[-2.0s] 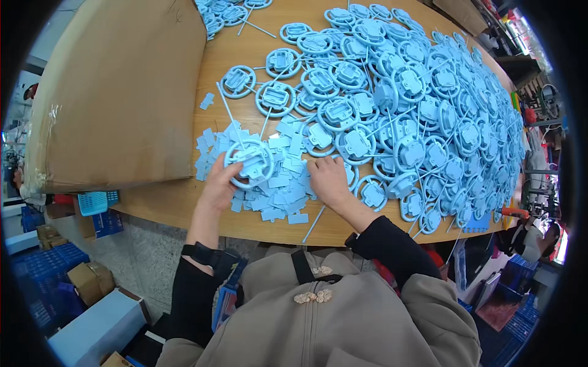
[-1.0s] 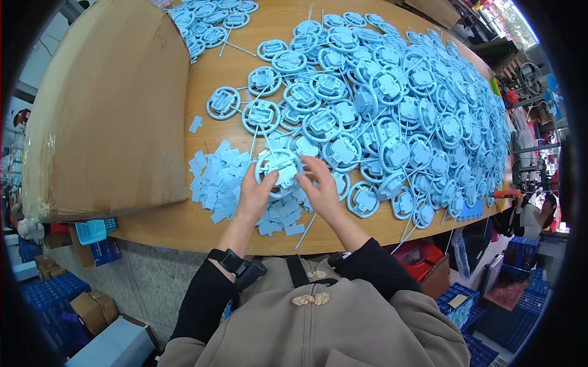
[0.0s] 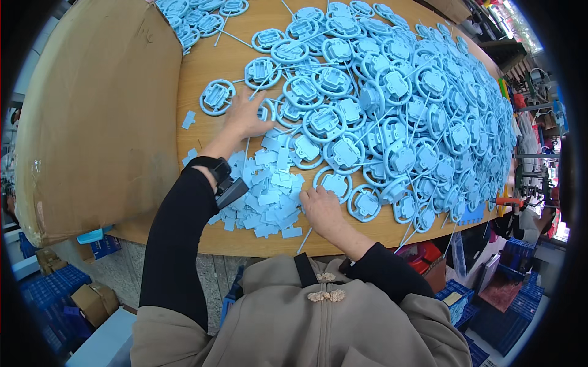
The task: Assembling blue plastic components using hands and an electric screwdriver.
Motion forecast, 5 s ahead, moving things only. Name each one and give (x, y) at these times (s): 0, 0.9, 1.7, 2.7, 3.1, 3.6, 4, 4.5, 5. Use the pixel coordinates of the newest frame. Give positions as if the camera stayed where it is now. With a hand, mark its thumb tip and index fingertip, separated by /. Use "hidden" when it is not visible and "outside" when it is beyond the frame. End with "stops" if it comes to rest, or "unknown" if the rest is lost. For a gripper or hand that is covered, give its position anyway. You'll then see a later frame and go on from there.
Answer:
blue toy steering wheel with antenna: (260, 114) (267, 170) (297, 162) hidden hidden hidden hidden hidden hidden
blue toy steering wheel with antenna: (217, 96) (217, 96) (217, 96) (216, 112) (217, 150) (257, 161) (264, 165) (353, 106) hidden
small blue battery cover: hidden (270, 170) (297, 168) hidden hidden hidden hidden hidden hidden
small blue battery cover: hidden hidden hidden (278, 145) (269, 171) (263, 169) (268, 169) (356, 111) hidden
left hand: (271, 125)/(261, 93) (258, 170)/(258, 158) (289, 163)/(281, 153) (232, 115)/(215, 88) (216, 144)/(205, 147) (256, 170)/(248, 150) (261, 174)/(258, 154) (242, 135)/(223, 115) (262, 172)/(243, 148)
right hand: (310, 208)/(309, 200) (271, 179)/(268, 167) (307, 166)/(310, 160) (287, 164)/(278, 152) (281, 167)/(277, 161) (275, 163)/(283, 146) (278, 168)/(279, 159) (358, 130)/(356, 122) (314, 142)/(321, 113)

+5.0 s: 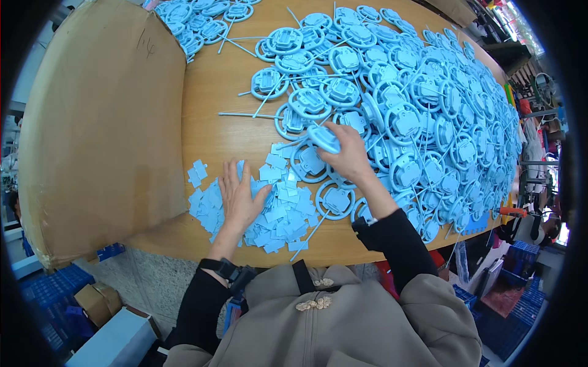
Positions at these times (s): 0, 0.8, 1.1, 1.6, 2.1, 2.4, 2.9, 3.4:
blue toy steering wheel with antenna: (323, 139) (233, 230) (242, 204) (269, 183) (332, 156) (456, 102) hidden hidden
blue toy steering wheel with antenna: (310, 103) (310, 103) (310, 103) (310, 103) (310, 103) (309, 107) (252, 173) (273, 194)
small blue battery cover: hidden (273, 155) (266, 154) (273, 188) (333, 160) hidden hidden hidden
small blue battery cover: hidden hidden hidden hidden hidden hidden (301, 191) (274, 196)
left hand: (268, 185)/(249, 160) (226, 229)/(229, 214) (234, 206)/(231, 193) (268, 192)/(262, 169) (311, 165)/(300, 145) (309, 102)/(280, 92) (249, 170)/(247, 159) (270, 200)/(264, 181)
right hand: (322, 155)/(328, 126) (284, 167)/(284, 161) (280, 165)/(276, 158) (287, 193)/(289, 172) (354, 165)/(357, 151) (351, 177)/(353, 155) (309, 208)/(308, 202) (283, 197)/(280, 192)

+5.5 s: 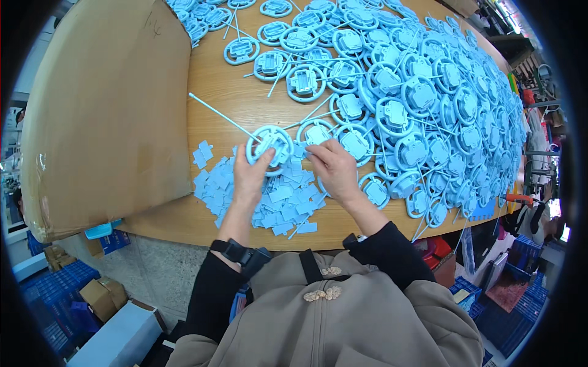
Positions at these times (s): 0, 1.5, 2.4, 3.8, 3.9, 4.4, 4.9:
blue toy steering wheel with antenna: (306, 83) (297, 98) (278, 133) hidden hidden hidden hidden
blue toy steering wheel with antenna: (300, 39) (300, 39) (300, 39) (299, 42) (298, 44) (262, 72) (201, 114)
small blue battery cover: hidden (308, 163) (303, 139) hidden hidden hidden hidden
left hand: (272, 148)/(260, 137) (300, 104)/(303, 80) (274, 132)/(264, 133) (320, 67)/(306, 39) (309, 59)/(295, 38) (246, 74)/(247, 67) (174, 129)/(181, 119)
right hand: (309, 162)/(308, 153) (314, 172)/(312, 155) (305, 151)/(306, 154) (430, 98)/(427, 89) (404, 99)/(400, 87) (320, 105)/(320, 85) (277, 168)/(276, 158)

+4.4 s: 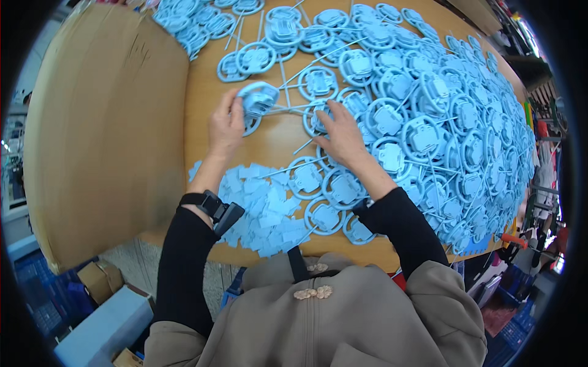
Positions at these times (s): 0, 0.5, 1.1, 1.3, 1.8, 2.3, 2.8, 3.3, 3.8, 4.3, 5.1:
blue toy steering wheel with antenna: (257, 98) (191, 146) (281, 185) (301, 192) (304, 181) (310, 177) (316, 179) (324, 180) hidden hidden hidden
blue toy steering wheel with antenna: (247, 121) (247, 121) (247, 121) (247, 121) (247, 121) (247, 121) (247, 121) (247, 121) (238, 121) (203, 155) (268, 154)
small blue battery cover: hidden (261, 184) (285, 182) (304, 182) (306, 177) (312, 177) (317, 180) (324, 183) hidden hidden hidden
small blue battery cover: hidden hidden hidden hidden hidden hidden hidden hidden hidden (270, 167) (278, 157)
left hand: (239, 102)/(241, 93) (165, 160)/(172, 148) (255, 153)/(268, 153) (297, 178)/(291, 160) (298, 177)/(288, 157) (308, 171)/(299, 158) (319, 170)/(310, 160) (326, 170)/(320, 152) (249, 122)/(226, 100) (201, 149)/(202, 144) (271, 163)/(259, 153)
right hand: (317, 135)/(319, 114) (268, 195)/(268, 185) (302, 196)/(301, 190) (317, 203)/(315, 193) (321, 183)/(324, 151) (323, 181)/(320, 152) (325, 180)/(323, 165) (337, 182)/(330, 170) (341, 181)/(338, 161) (283, 178)/(281, 171) (289, 153)/(290, 152)

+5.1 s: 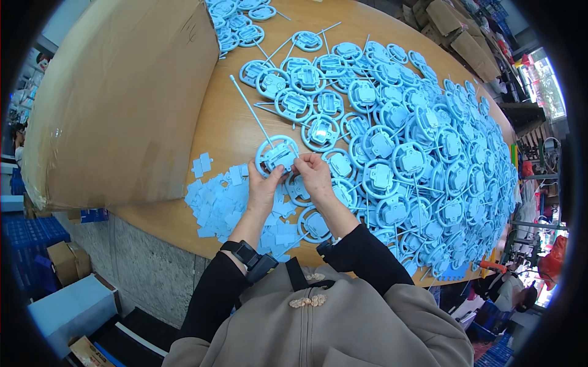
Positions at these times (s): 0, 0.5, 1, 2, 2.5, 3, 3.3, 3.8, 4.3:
blue toy steering wheel with antenna: (277, 156) (291, 153) (453, 138) hidden hidden hidden hidden hidden hidden
blue toy steering wheel with antenna: (321, 132) (321, 132) (318, 134) (247, 178) (300, 169) (465, 159) hidden hidden hidden
blue toy steering wheel with antenna: (356, 127) (356, 127) (356, 127) (356, 127) (356, 127) (356, 127) (353, 128) (298, 147) (265, 148)
small blue battery cover: hidden hidden hidden (256, 184) (303, 174) hidden hidden hidden hidden
left hand: (279, 164)/(267, 155) (291, 159)/(280, 149) (320, 140)/(295, 130) (242, 174)/(237, 169) (301, 175)/(295, 157) (354, 132)/(346, 116) (350, 132)/(347, 115) (294, 151)/(304, 140) (266, 145)/(245, 142)
right hand: (295, 159)/(295, 159) (303, 157)/(304, 151) (372, 156)/(380, 141) (270, 192)/(265, 179) (314, 169)/(313, 158) (463, 174)/(457, 167) (384, 164)/(381, 156) (312, 148)/(316, 129) (284, 173)/(285, 167)

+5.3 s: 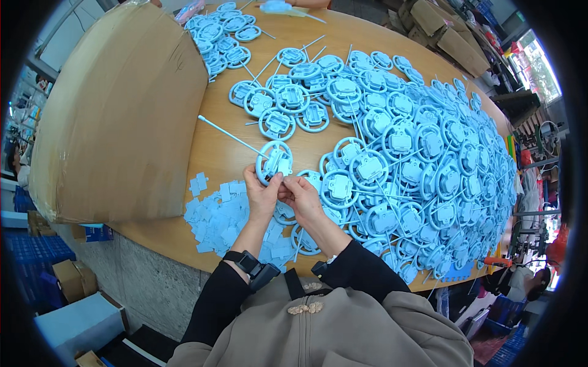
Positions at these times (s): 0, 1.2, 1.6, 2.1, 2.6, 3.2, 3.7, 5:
blue toy steering wheel with antenna: (274, 162) (259, 168) (275, 171) (312, 174) (390, 167) hidden hidden hidden
blue toy steering wheel with antenna: hidden hidden hidden hidden hidden (312, 145) (247, 150) (247, 171)
small blue battery cover: (284, 168) hidden hidden (312, 179) (385, 173) hidden hidden hidden
left hand: (279, 173)/(264, 164) (255, 170)/(248, 167) (264, 167)/(267, 161) (309, 177)/(300, 165) (387, 175)/(381, 152) (291, 146)/(278, 144) (253, 158)/(242, 150) (249, 176)/(241, 162)
right hand: (286, 178)/(285, 182) (338, 133)/(340, 136) (294, 173)/(287, 162) (323, 178)/(327, 163) (396, 175)/(400, 165) (421, 149)/(418, 140) (290, 169)/(290, 165) (263, 179)/(266, 169)

